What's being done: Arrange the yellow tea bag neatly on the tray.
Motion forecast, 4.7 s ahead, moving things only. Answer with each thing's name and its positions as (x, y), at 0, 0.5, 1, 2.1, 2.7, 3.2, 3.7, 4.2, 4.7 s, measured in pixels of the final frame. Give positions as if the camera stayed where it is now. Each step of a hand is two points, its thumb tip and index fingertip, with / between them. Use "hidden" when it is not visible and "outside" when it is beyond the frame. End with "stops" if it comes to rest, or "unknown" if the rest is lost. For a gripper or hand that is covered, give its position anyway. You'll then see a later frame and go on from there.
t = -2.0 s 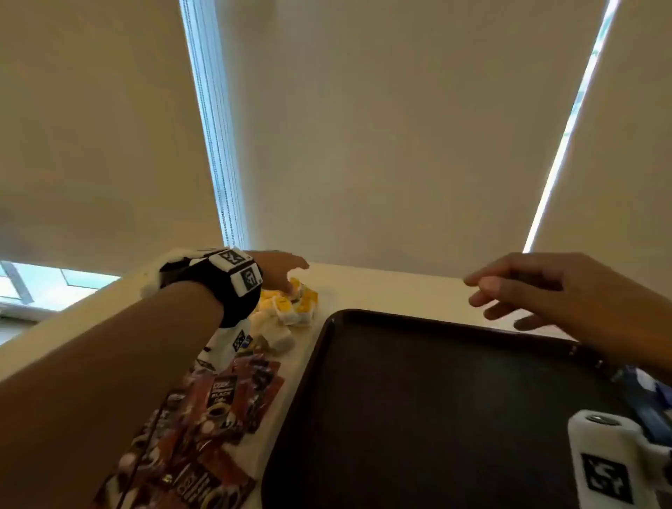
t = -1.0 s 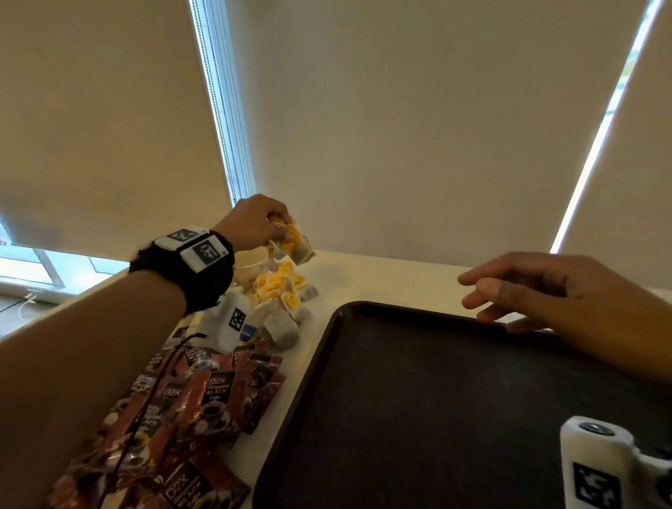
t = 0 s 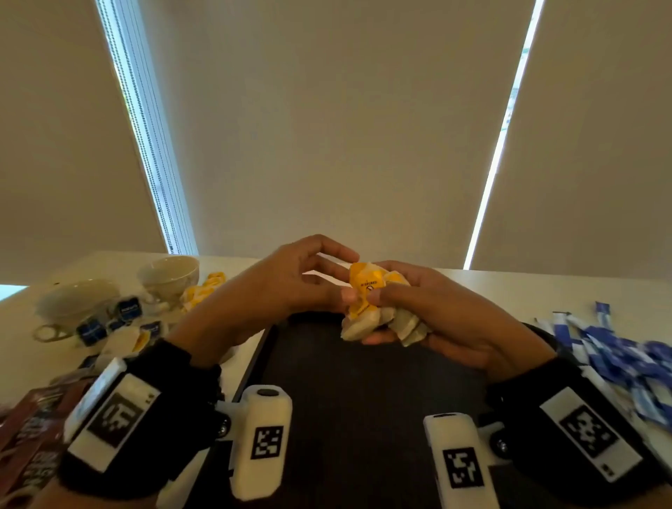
bunch of yellow-tagged tea bags: (382, 304) (396, 299) (417, 294) (420, 299) (396, 318) (390, 322) (420, 333) (414, 314) (424, 315)
yellow-tagged tea bag: hidden (362, 329) (272, 309) (296, 321) (303, 334) stops
yellow-tagged tea bag: hidden hidden hidden hidden hidden (368, 310) (369, 298) (290, 295) (288, 335)
left hand: (361, 293)/(359, 259) (365, 306)/(363, 291) (283, 292)/(281, 291) (301, 304)/(302, 294) (366, 283)/(362, 270) (366, 300)/(358, 284) (352, 300)/(346, 289) (283, 288)/(279, 277) (289, 325)/(291, 315)
right hand: (365, 295)/(349, 278) (367, 293)/(360, 272) (389, 278)/(384, 262) (392, 281)/(384, 268) (367, 311)/(354, 288) (368, 285)/(347, 289) (374, 278)/(358, 287) (384, 263)/(373, 279) (389, 276)/(383, 281)

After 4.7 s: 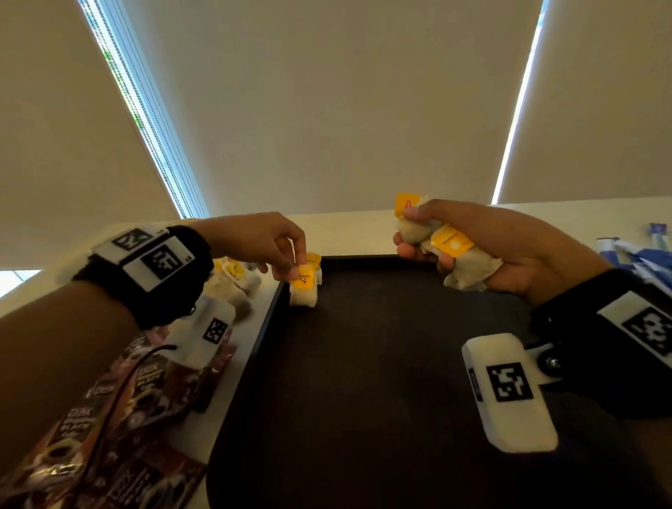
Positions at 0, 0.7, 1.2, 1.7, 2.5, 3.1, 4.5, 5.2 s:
bunch of yellow-tagged tea bags: (446, 245) (449, 243) (448, 242) (437, 254) (431, 254) (437, 259) (453, 249) (449, 251)
yellow-tagged tea bag: hidden hidden hidden (397, 228) (389, 235) (364, 227) (301, 288) (304, 290)
left hand: (301, 274)/(303, 265) (314, 274)/(330, 261) (314, 267)/(330, 255) (369, 208)/(375, 200) (372, 210)/(387, 220) (365, 221)/(371, 215) (304, 278)/(302, 268) (308, 283)/(312, 281)
right hand: (403, 205)/(398, 214) (407, 203)/(401, 214) (405, 204)/(399, 214) (388, 217)/(380, 222) (382, 234)/(378, 220) (377, 217)/(368, 218) (395, 210)/(391, 217) (398, 195)/(389, 221)

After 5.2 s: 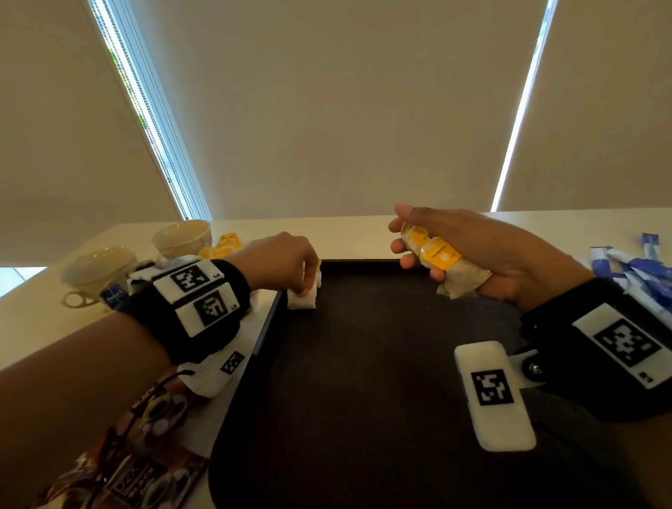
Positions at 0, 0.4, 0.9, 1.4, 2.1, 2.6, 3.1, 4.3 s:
bunch of yellow-tagged tea bags: (443, 258) (442, 263) (440, 262) (443, 250) (444, 251) (441, 253) (442, 251) (428, 272)
yellow-tagged tea bag: hidden (450, 272) (451, 272) (367, 248) (296, 303) (297, 306) (300, 305) (311, 306)
yellow-tagged tea bag: hidden hidden hidden (468, 272) (457, 276) (455, 278) (457, 276) (432, 289)
left hand: (307, 286)/(311, 284) (447, 238)/(422, 237) (443, 256)/(424, 242) (367, 239)/(355, 221) (302, 294)/(299, 281) (306, 305)/(304, 286) (305, 309)/(311, 293) (426, 269)/(421, 256)
right hand: (395, 203)/(386, 228) (413, 168)/(383, 242) (408, 166)/(397, 242) (418, 162)/(390, 221) (415, 170)/(388, 223) (414, 173)/(387, 225) (415, 170)/(388, 225) (389, 179)/(375, 247)

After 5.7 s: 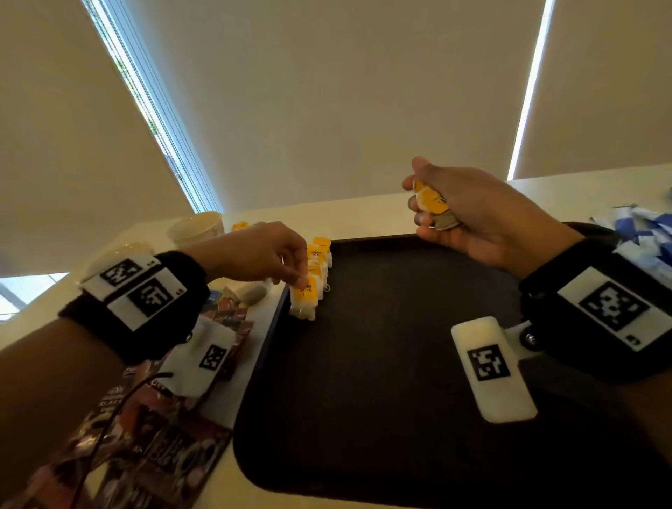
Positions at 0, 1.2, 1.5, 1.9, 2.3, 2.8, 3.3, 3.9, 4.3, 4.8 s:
bunch of yellow-tagged tea bags: (434, 206) (413, 231) (421, 239) hidden hidden hidden hidden hidden hidden hidden
yellow-tagged tea bag: (304, 298) (304, 284) stops
yellow-tagged tea bag: hidden hidden (404, 233) (335, 238) (286, 325) (297, 302) (302, 295) stops
yellow-tagged tea bag: hidden hidden hidden (408, 235) (411, 236) (390, 248) (375, 266) (299, 331) (295, 313) (295, 317)
left hand: (310, 282)/(305, 276) (416, 227)/(403, 206) (402, 227)/(395, 213) (333, 225)/(338, 219) (292, 312)/(302, 308) (306, 290)/(311, 271) (380, 258)/(371, 244) (304, 324)/(302, 317) (298, 310)/(296, 293) (295, 330)/(311, 309)
right hand: (410, 156)/(398, 184) (393, 183)/(367, 210) (396, 209)/(385, 220) (394, 225)/(378, 232) (398, 226)/(380, 227) (379, 240)/(375, 236) (369, 257)/(373, 248) (373, 212)/(372, 225) stops

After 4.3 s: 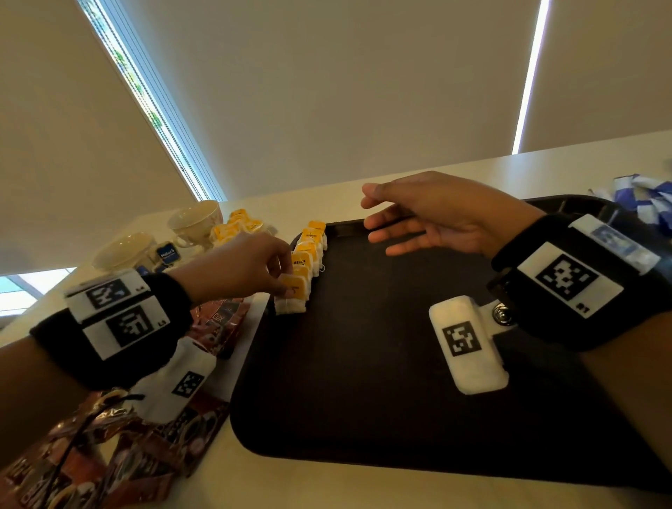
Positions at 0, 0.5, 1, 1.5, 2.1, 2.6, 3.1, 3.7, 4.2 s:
bunch of yellow-tagged tea bags: (229, 233) (229, 233) (229, 233) (229, 233) (229, 238) (192, 204) (330, 211) (369, 217) (376, 213)
left hand: (294, 291)/(292, 275) (292, 310)/(307, 290) (293, 317)/(300, 297) (205, 230)/(216, 211) (237, 246)/(243, 238) (194, 204)/(190, 193) (336, 200)/(336, 185) (355, 195)/(360, 169) (368, 212)/(357, 184)
right hand: (362, 190)/(358, 206) (360, 190)/(358, 207) (360, 195)/(356, 207) (461, 67)/(451, 85) (439, 126)/(426, 139) (456, 77)/(442, 99) (309, 192)/(322, 111) (349, 230)/(331, 214) (360, 194)/(347, 202)

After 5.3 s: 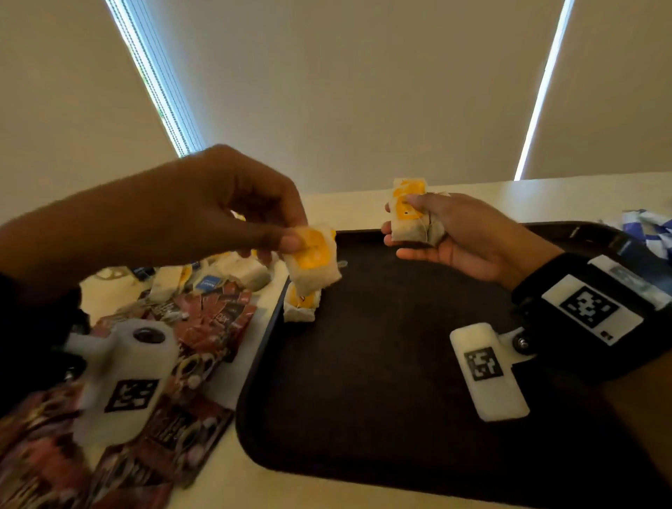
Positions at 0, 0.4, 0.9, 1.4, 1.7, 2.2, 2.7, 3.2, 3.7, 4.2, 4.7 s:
bunch of yellow-tagged tea bags: (414, 213) (406, 217) (403, 223) (405, 224) (389, 245) (392, 245) (399, 234) (398, 233) (398, 234) (394, 232) (330, 240)
yellow-tagged tea bag: (313, 258) (294, 325) (299, 316) (300, 319) (296, 307) stops
yellow-tagged tea bag: hidden hidden hidden hidden hidden (381, 249) (325, 246) (284, 326) (292, 329) stops
left hand: (303, 249)/(313, 246) (301, 306)/(301, 306) (309, 319)/(313, 295) (302, 317)/(310, 313) (337, 214)/(339, 206) (383, 242)/(368, 231) (316, 243)/(309, 233) (282, 314)/(286, 304) (292, 302)/(297, 283) (281, 309)/(305, 304) (332, 246)/(327, 230)
right hand: (405, 196)/(386, 206) (396, 198)/(378, 211) (394, 205)/(376, 217) (393, 206)/(377, 217) (373, 231)/(359, 239) (379, 208)/(356, 236) (384, 225)/(371, 234) (383, 223)/(371, 232) (381, 222)/(371, 231) (375, 222)/(367, 230) (314, 237)/(296, 245)

